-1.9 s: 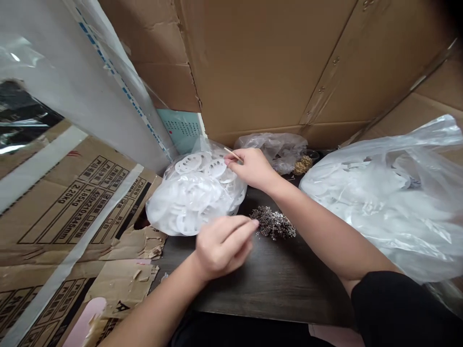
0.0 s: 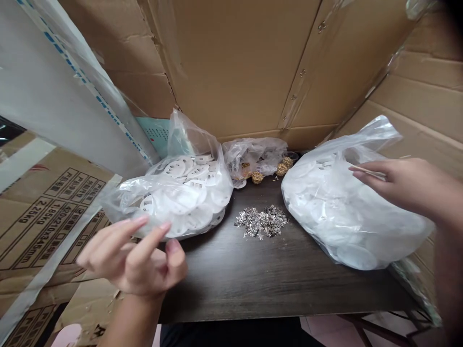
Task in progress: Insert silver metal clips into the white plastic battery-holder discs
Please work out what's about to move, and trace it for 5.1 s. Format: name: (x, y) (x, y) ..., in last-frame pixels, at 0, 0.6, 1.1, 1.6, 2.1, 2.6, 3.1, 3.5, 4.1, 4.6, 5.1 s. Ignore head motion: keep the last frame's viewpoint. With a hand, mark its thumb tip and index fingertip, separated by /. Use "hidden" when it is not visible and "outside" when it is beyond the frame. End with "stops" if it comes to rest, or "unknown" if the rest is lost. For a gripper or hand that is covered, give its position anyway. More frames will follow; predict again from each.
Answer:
white plastic battery-holder disc: hidden hidden hidden (370, 196) (247, 222) (260, 264) (259, 244) (249, 232) (249, 217) (250, 217) (255, 219)
thin wooden stick: (367, 173) hidden hidden hidden (283, 241) (279, 223) (267, 234) (270, 225) (275, 210) (277, 212) (281, 212)
left hand: (174, 242)/(164, 227) (209, 242)/(216, 235) (218, 244)/(227, 239) (243, 249)/(251, 236) (248, 214)/(251, 213) (268, 260)/(266, 265) (263, 246)/(259, 249) (249, 218)/(254, 226) (251, 231)/(247, 209) (262, 231)/(251, 209) (267, 235)/(255, 213)

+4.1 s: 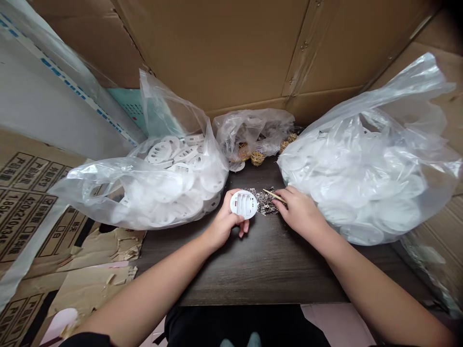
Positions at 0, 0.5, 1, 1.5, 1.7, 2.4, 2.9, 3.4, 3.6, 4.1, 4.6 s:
white plastic battery-holder disc: (244, 204) (244, 205) (249, 207) (255, 212) (256, 214) (255, 219) (257, 222) (256, 219) (256, 219) (251, 218) (250, 214)
thin wooden stick: (274, 196) (276, 197) (281, 197) (290, 199) (290, 200) (286, 203) (287, 208) (287, 210) (288, 213) (279, 221) (272, 225)
small silver metal clip: hidden hidden hidden (266, 202) (266, 203) (262, 207) (261, 208) (262, 207) (262, 205) (252, 210) (250, 211)
left hand: (244, 220)/(242, 196) (257, 220)/(247, 196) (262, 225)/(250, 199) (265, 233)/(256, 203) (265, 236)/(259, 205) (265, 244)/(255, 213) (269, 248)/(255, 216) (268, 244)/(257, 210) (267, 244)/(258, 211) (239, 208)/(263, 232) (234, 198)/(259, 209)
right hand: (274, 199)/(275, 197) (276, 199)/(277, 201) (280, 198)/(278, 199) (269, 204)/(269, 203) (268, 205)/(268, 201) (265, 208)/(266, 206) (265, 212)/(268, 211) (265, 213)/(266, 211) (267, 213)/(264, 208) (262, 217)/(252, 210) (260, 218)/(250, 213)

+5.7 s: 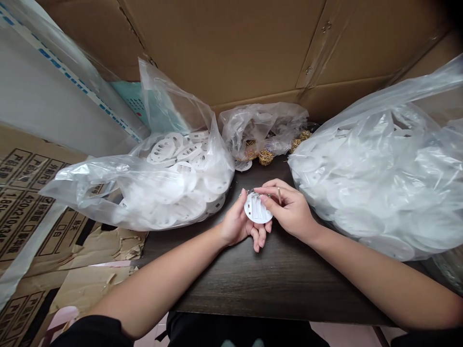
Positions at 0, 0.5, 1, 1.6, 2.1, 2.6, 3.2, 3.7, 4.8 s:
white plastic battery-holder disc: (258, 207) (258, 208) (257, 208) (255, 208) (259, 209) (260, 216) (257, 219) (260, 221) (261, 221)
thin wooden stick: (280, 197) (281, 200) (278, 203) (276, 217) (272, 211) (276, 220) (272, 228) (271, 220) (276, 222)
left hand: (244, 188)/(271, 226) (244, 187)/(273, 223) (245, 187)/(272, 225) (246, 188)/(270, 222) (248, 190)/(271, 224) (248, 195)/(274, 226) (247, 198)/(271, 233) (251, 201)/(273, 237) (253, 202)/(271, 230)
right hand: (263, 197)/(255, 191) (265, 199)/(257, 192) (266, 201)/(258, 196) (265, 207)/(260, 201) (266, 204)/(264, 202) (269, 209)/(263, 205) (268, 215)/(258, 205) (268, 211)/(265, 210) (274, 211)/(272, 213)

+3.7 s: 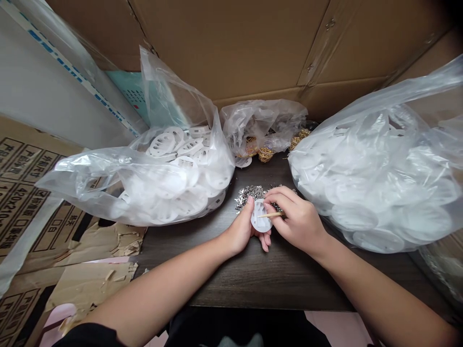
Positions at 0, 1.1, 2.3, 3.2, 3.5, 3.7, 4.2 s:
white plastic battery-holder disc: (261, 216) (261, 216) (258, 216) (254, 218) (253, 218) (253, 218) (252, 208)
thin wooden stick: (271, 215) (277, 217) (271, 226) (279, 234) (277, 227) (311, 206) (287, 181)
left hand: (253, 196)/(273, 232) (254, 197)/(271, 225) (246, 191)/(269, 226) (239, 192)/(261, 206) (242, 197)/(257, 211) (242, 195)/(257, 212) (246, 194)/(254, 201)
right hand: (269, 207)/(266, 206) (275, 207)/(273, 208) (267, 217)/(260, 205) (263, 231)/(262, 211) (260, 235)/(260, 210) (299, 200)/(293, 212) (293, 160)/(283, 192)

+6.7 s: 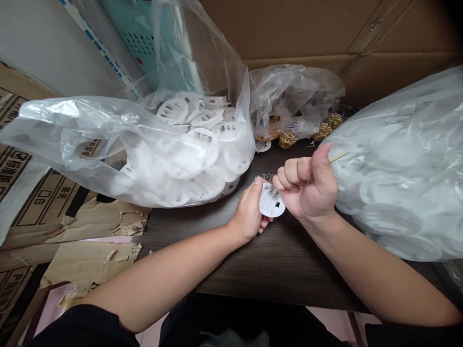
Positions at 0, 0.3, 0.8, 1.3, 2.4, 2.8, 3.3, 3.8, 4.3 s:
thin wooden stick: (315, 169) (319, 171) (307, 172) (322, 171) (325, 178) (321, 181) (318, 181) (318, 178) (314, 176)
right hand: (331, 138)/(311, 183) (338, 138)/(312, 184) (306, 146)/(301, 184) (333, 144)/(314, 183) (329, 153)/(320, 190) (317, 158)/(313, 194) (314, 159)/(310, 194) (316, 158)/(310, 191) (307, 156)/(307, 189)

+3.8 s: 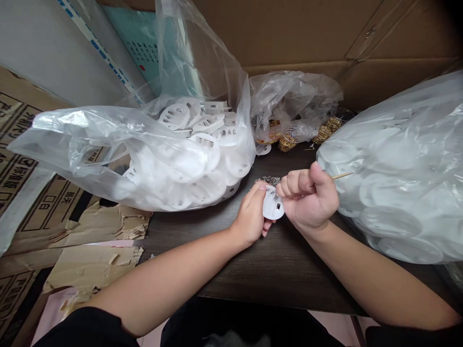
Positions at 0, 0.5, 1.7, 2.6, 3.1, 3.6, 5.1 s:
white plastic battery-holder disc: (272, 203) (272, 203) (278, 209) (281, 213) (286, 218) (285, 213) (280, 210)
thin wooden stick: (318, 182) (314, 180) (311, 195) (307, 204) (313, 202) (313, 201) (315, 192)
left hand: (268, 182)/(274, 198) (269, 183)/(275, 197) (274, 190)/(279, 191) (279, 195)/(285, 195) (285, 204)/(293, 198) (284, 198)/(289, 194) (270, 191)/(282, 198)
right hand: (315, 162)/(311, 195) (307, 161)/(308, 193) (286, 198)/(282, 200) (286, 202)/(285, 207) (292, 206)/(287, 211) (288, 202)/(283, 206) (295, 189)/(290, 206)

